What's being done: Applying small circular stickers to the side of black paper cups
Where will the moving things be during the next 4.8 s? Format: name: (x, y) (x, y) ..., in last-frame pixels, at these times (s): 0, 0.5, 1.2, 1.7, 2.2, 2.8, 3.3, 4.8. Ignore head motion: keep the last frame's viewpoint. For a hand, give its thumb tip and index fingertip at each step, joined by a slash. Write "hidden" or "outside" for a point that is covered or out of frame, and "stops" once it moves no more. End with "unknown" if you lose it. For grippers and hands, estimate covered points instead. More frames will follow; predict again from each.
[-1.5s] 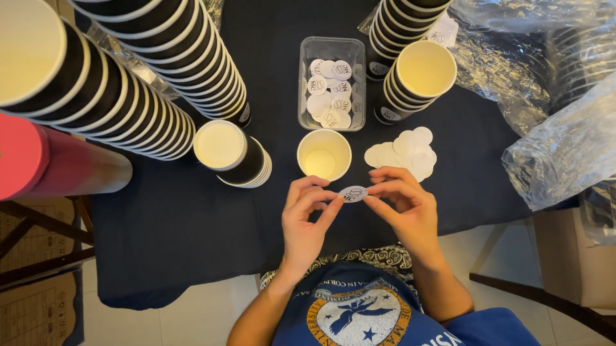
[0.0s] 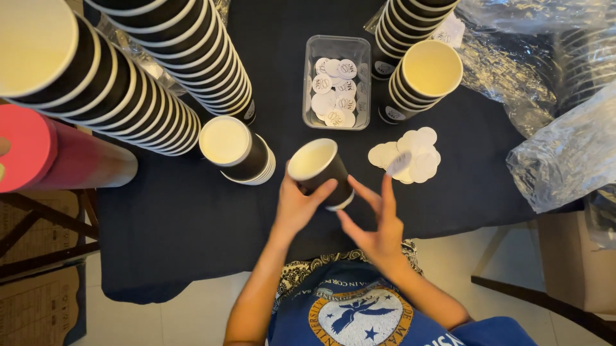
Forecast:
black paper cup: (321, 173) (347, 189) (342, 205) (344, 206) (331, 176) (332, 176) (334, 178) (338, 177)
round white logo sticker: (398, 163) (412, 140) (400, 179) (394, 173) (380, 143) (338, 193) (339, 191) (345, 192)
left hand: (338, 186)/(304, 156) (342, 220)/(319, 200) (327, 210)/(335, 185) (329, 214)/(333, 185) (332, 205)/(316, 166) (328, 195)/(316, 167) (331, 196)/(319, 167) (336, 201)/(317, 165)
right hand: (339, 213)/(391, 169) (340, 213)/(403, 148) (341, 220)/(386, 179) (347, 220)/(383, 174) (374, 191)/(390, 162) (350, 197)/(351, 189) (351, 196)/(351, 187) (344, 191)/(356, 143)

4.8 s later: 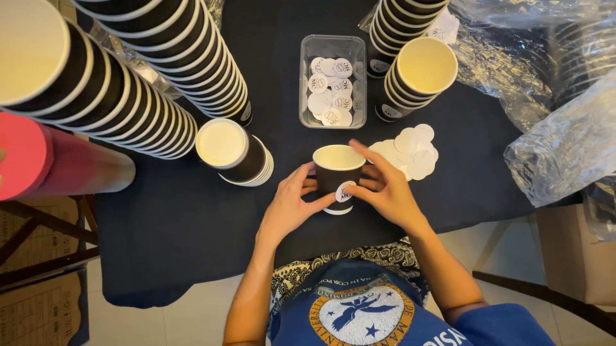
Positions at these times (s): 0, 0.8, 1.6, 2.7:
black paper cup: (338, 177) (336, 175) (470, 86) (424, 65)
short stack of upside-down black paper cups: (235, 152) (235, 152) (235, 152) (302, 190)
left hand: (337, 200)/(317, 166) (341, 208)/(309, 153) (298, 208)/(271, 203) (312, 187)/(280, 164)
right hand: (344, 191)/(355, 143) (342, 181)/(350, 146) (415, 118)/(544, 61) (292, 226)/(320, 180)

